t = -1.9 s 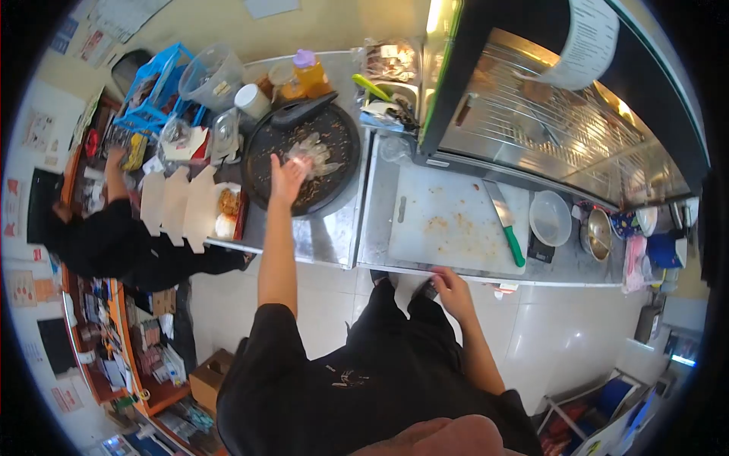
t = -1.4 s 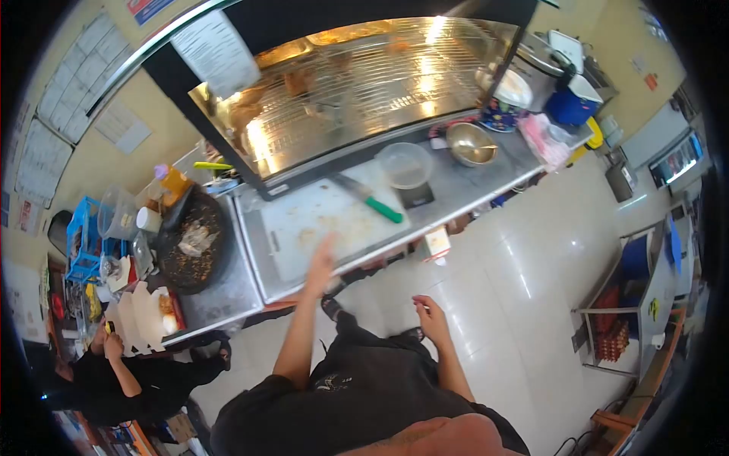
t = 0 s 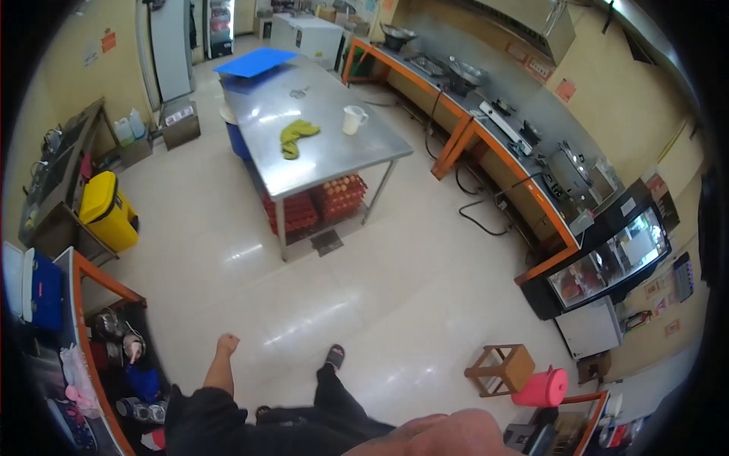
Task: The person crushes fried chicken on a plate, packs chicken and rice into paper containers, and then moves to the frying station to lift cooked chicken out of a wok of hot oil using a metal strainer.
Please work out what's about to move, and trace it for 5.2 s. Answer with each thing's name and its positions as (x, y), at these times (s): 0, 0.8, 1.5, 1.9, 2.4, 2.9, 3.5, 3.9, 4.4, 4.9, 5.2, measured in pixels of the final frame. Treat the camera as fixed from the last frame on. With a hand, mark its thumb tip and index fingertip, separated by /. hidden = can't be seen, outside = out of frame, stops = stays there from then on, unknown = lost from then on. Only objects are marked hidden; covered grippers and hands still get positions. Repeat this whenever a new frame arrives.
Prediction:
left hand: (238, 340)/(241, 342) (434, 202)/(436, 204) (420, 164)/(420, 168) (395, 122)/(393, 126) (376, 98)/(376, 100) (349, 82)/(349, 85) (349, 62)/(349, 64) (354, 51)/(354, 53) (369, 46)/(369, 48) stops
right hand: (384, 432)/(385, 431) (461, 272)/(457, 276) (456, 146)/(454, 148) (423, 108)/(420, 109) (413, 76)/(411, 76) (406, 64)/(406, 65) (406, 58)/(414, 58) (407, 59)/(414, 59) (416, 51)/(421, 50) (424, 51)/(429, 51) (425, 50)/(428, 51)

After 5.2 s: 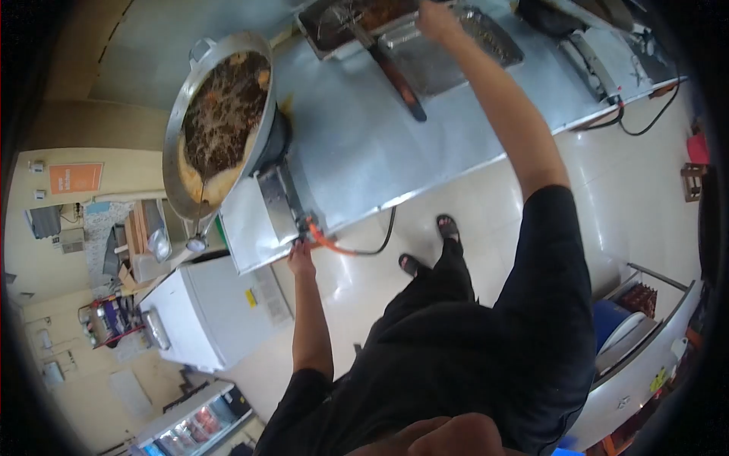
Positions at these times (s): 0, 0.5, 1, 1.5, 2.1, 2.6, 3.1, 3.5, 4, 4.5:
long-handled metal mesh strainer: outside outside outside (245, 43) (238, 121) (226, 133) (223, 122) (225, 84) (221, 77) (233, 97)
left hand: (299, 241)/(297, 241) (294, 242)/(291, 246) (323, 312)/(325, 313) (328, 307)/(331, 304) (321, 330)/(324, 327) (313, 327)/(317, 323) (317, 329)/(321, 324) (318, 335)/(322, 329) (325, 333)/(328, 330) (328, 337)/(332, 334)
right hand: (422, 15)/(421, 6) (430, 12)/(428, 4) outside (277, 81)/(276, 73) (226, 186)/(238, 189) (216, 196)/(221, 203) (213, 189)/(217, 192) (214, 165)/(226, 157) (213, 159)/(231, 164) (213, 186)/(215, 166)

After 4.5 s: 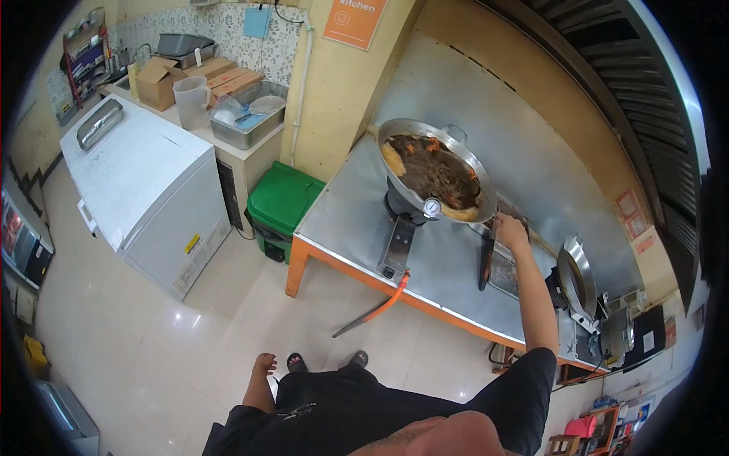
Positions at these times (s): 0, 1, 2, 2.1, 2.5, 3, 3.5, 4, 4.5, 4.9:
long-handled metal mesh strainer: (458, 182) (478, 159) (435, 195) (439, 186) (456, 183) (464, 175) (467, 184) (482, 155) (472, 177) (448, 172)
left hand: (274, 355)/(274, 356) (280, 374)/(281, 373) (308, 357)/(308, 357) (307, 358)/(308, 357) (305, 354)/(304, 352) (290, 355)/(290, 355) (278, 358)/(277, 359) (291, 351)/(291, 349) (296, 357)/(296, 357) (299, 346)/(298, 345)
right hand: (499, 223)/(498, 218) (513, 218)/(512, 207) (497, 221)/(487, 223) (486, 219)/(477, 219) (504, 226)/(496, 225) (514, 218)/(508, 215) (522, 247)/(520, 236) (525, 224)/(524, 214) (519, 223)/(511, 222) (500, 219)/(491, 218)

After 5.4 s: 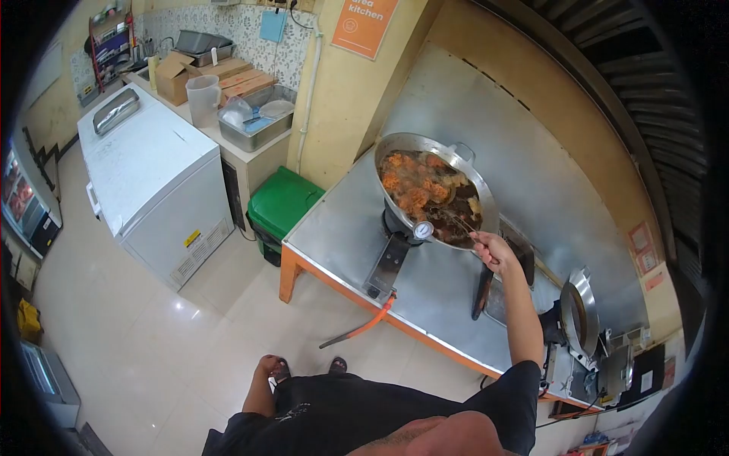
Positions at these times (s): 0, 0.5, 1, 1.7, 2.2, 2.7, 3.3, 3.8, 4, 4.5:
long-handled metal mesh strainer: (428, 196) (455, 191) (455, 200) (448, 203) (429, 189) (450, 175) (474, 182) (486, 184) (490, 185) (455, 210)
left hand: (279, 357)/(280, 357) (262, 365)/(263, 365) (255, 364)/(255, 365) (249, 367)/(250, 367) (254, 362)/(255, 363) (214, 293)/(213, 293) unknown
right hand: (482, 235)/(474, 235) (497, 237)/(492, 239) (502, 253)/(502, 243) (520, 288)/(513, 279) (479, 266)/(478, 257) (499, 262)/(500, 248) (508, 271)/(509, 256) unknown

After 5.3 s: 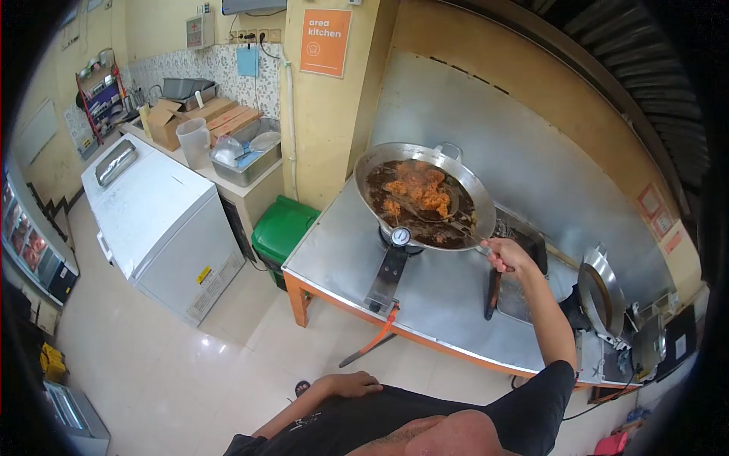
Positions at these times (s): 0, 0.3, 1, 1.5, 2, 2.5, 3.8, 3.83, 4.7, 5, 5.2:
long-handled metal mesh strainer: (428, 202) (448, 199) (441, 200) (457, 187) (442, 218) (390, 227) (441, 202) (440, 201) (437, 191) stops
left hand: (381, 388)/(379, 386) (374, 391)/(367, 389) (346, 416)/(346, 413) (341, 418)/(340, 412) (340, 421)/(339, 415) (338, 420)/(337, 415) (332, 427)/(332, 422) (332, 427)/(331, 421) (340, 423)/(337, 418) stops
right hand: (491, 246)/(482, 244) (504, 245)/(497, 245) (497, 261)/(498, 250) (514, 275)/(514, 260) (490, 264)/(484, 263) (473, 258)/(464, 259) (500, 256)/(497, 247) (502, 256)/(499, 247) (505, 278)/(504, 262) (502, 274)/(501, 258) (500, 271)/(499, 257)

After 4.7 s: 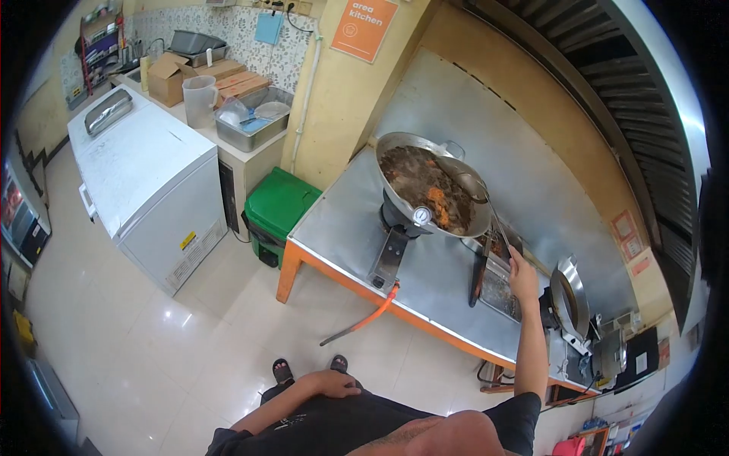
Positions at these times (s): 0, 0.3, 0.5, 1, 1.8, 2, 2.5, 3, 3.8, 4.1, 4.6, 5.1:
long-handled metal mesh strainer: (464, 181) (460, 180) (461, 178) (461, 180) (473, 185) (476, 184) (496, 185) (494, 184) (490, 200) (480, 197) stops
left hand: (360, 393)/(352, 390) (360, 391)/(352, 388) (359, 394)/(352, 390) (361, 389)/(355, 387) (409, 367)/(400, 365) (417, 366)/(407, 365) (427, 360)/(419, 360) (446, 231)/(444, 219) (441, 314)/(438, 317) (422, 370)/(417, 369) (405, 387)/(401, 385) (370, 394)/(367, 392)
right hand: (512, 261)/(511, 248) (509, 257)/(508, 245) (507, 256)/(506, 244) (510, 258)/(509, 244) (512, 271)/(509, 262) (514, 268)/(511, 258) (525, 269)/(523, 257) (527, 274)/(527, 261) (486, 295)/(490, 284) (479, 295)/(484, 283) (467, 297)/(470, 287) (460, 297)/(461, 290)

